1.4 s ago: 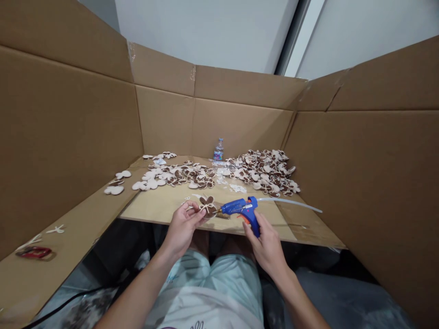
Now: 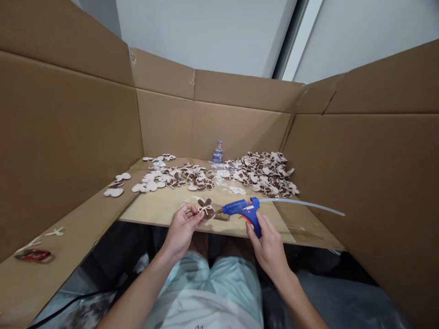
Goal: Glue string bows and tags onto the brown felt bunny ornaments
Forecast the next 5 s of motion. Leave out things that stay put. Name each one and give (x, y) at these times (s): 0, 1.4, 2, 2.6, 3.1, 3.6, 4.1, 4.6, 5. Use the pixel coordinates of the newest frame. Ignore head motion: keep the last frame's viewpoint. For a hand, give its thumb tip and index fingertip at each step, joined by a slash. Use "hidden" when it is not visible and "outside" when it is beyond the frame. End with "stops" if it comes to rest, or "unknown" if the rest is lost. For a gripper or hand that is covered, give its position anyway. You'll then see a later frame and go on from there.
brown felt ornament with string bow: (205, 207) (175, 195) (172, 194) (174, 197) (173, 197) (179, 199) (186, 201) (194, 203) (196, 204)
small white tag: hidden hidden hidden (192, 204) (197, 201) (202, 217) (206, 220) (210, 220) (207, 215)
left hand: (207, 212)/(195, 214) (175, 196)/(166, 196) (172, 195)/(171, 188) (172, 192)/(173, 190) (172, 192)/(172, 191) (180, 196)/(179, 195) (185, 199)/(187, 196) (194, 205)/(195, 201) (197, 206)/(197, 203)
right hand: (249, 224)/(252, 211) (189, 208)/(191, 206) (194, 206)/(191, 204) (194, 207)/(189, 205) (194, 206)/(192, 202) (198, 222)/(204, 220) (204, 223)/(207, 218) (212, 216)/(216, 215) (210, 218)/(209, 217)

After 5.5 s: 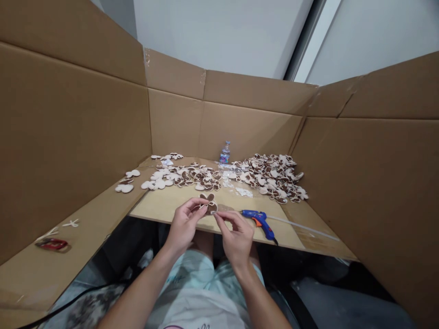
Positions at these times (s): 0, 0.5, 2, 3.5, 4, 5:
blue hot glue gun: (260, 219) (260, 219) (260, 219) (262, 211) (260, 206) (249, 212)
brown felt ornament with string bow: (209, 204) (210, 205) (223, 238) hidden hidden hidden
brown felt ornament with string bow: hidden hidden hidden hidden (207, 196) (214, 212)
left hand: (208, 207)/(209, 204) (210, 209)/(209, 207) (229, 256)/(226, 239) unknown
right hand: (218, 216)/(216, 216) (216, 215)/(218, 215) (230, 244)/(225, 238) (267, 222)/(264, 219) (262, 216)/(259, 211) (247, 223)/(251, 214)

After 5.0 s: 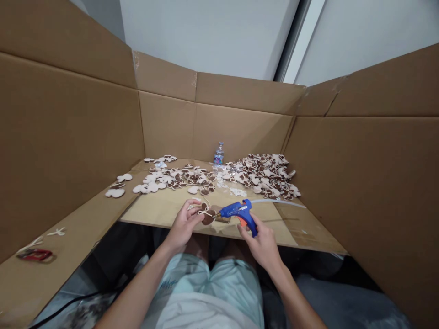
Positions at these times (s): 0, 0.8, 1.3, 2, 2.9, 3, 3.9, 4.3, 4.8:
brown felt ornament with string bow: (206, 214) (206, 213) (206, 214) (207, 214) (207, 215) (207, 215) (205, 213) (191, 206) (186, 202)
left hand: (206, 213)/(200, 205) (207, 217)/(210, 213) (208, 219)/(211, 214) (208, 219)/(211, 215) (208, 219)/(211, 214) (208, 219)/(211, 215) (207, 217)/(208, 214) (193, 207)/(192, 205) (185, 201)/(184, 199)
right hand: (239, 224)/(243, 214) (240, 225)/(244, 214) (241, 224)/(245, 212) (244, 223)/(245, 212) (246, 223)/(246, 212) (246, 223)/(246, 212) (247, 219)/(250, 213) (246, 222)/(251, 220) (245, 223)/(252, 224)

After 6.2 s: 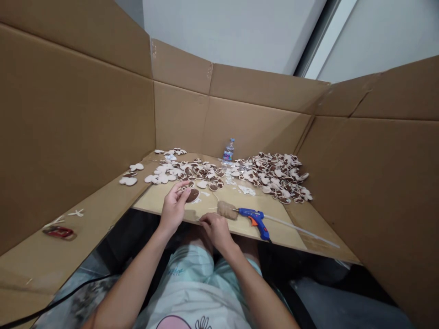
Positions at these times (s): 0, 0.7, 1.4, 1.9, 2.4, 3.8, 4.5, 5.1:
brown felt ornament with string bow: (190, 193) (188, 194) (198, 199) (201, 200) (203, 201) (207, 204) (208, 205) (210, 209)
small white tag: (200, 219) (205, 206) (219, 210) (219, 211) (218, 215) (216, 219) (218, 216) (215, 221)
left hand: (190, 188)/(190, 183) (191, 188)/(188, 184) (201, 194)/(200, 189) (203, 196)/(201, 190) (205, 197)/(203, 191) (210, 201)/(208, 195) (211, 205)/(205, 195) (215, 209)/(214, 198)
right hand: (204, 221)/(199, 222) (205, 204)/(209, 204) (218, 210)/(226, 212) (220, 215)/(226, 219) (219, 218)/(219, 217) (218, 223)/(220, 229) (224, 233)/(219, 239) (221, 236)/(218, 244)

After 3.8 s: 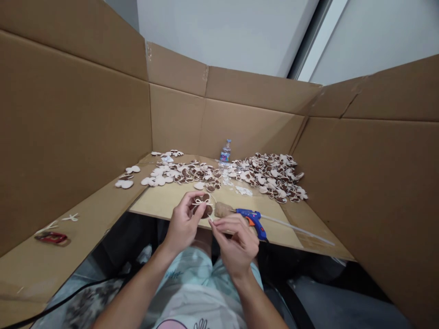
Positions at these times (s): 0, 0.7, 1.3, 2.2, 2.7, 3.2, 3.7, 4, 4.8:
brown felt ornament with string bow: (204, 206) (205, 207) (207, 211) (209, 214) (212, 214) (212, 214) (213, 214) (213, 214) (218, 213)
small white tag: (211, 220) (214, 219) (212, 223) (210, 223) (211, 224) (215, 226) (216, 227) (217, 225) (220, 219)
left hand: (206, 203)/(204, 196) (208, 206)/(202, 197) (211, 211)/(210, 200) (212, 211)/(209, 200) (212, 210)/(208, 200) (213, 210)/(209, 200) (214, 212)/(209, 200) (214, 212)/(207, 201) (220, 209)/(210, 205)
right hand: (214, 225)/(216, 230) (220, 234)/(216, 240) (217, 237)/(215, 246) (218, 232)/(217, 231) (219, 228)/(219, 228) (220, 228)/(224, 229) (224, 226)/(227, 226) (223, 225)/(229, 220) (229, 228)/(229, 213)

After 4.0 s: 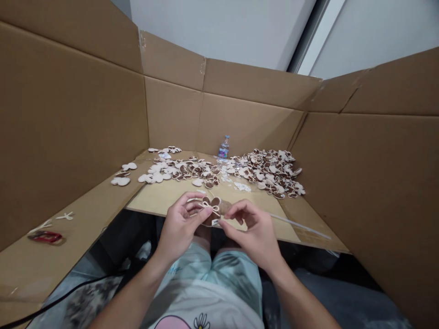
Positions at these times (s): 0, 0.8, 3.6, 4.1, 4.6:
brown felt ornament with string bow: (211, 211) (217, 210) (235, 194) (230, 195) (224, 195)
small white tag: (215, 222) (218, 216) (232, 197) (227, 199) hidden
right hand: (221, 222)/(228, 217) (228, 225)/(228, 209) (240, 194)/(241, 196) (235, 196)/(236, 197) (228, 194)/(230, 197)

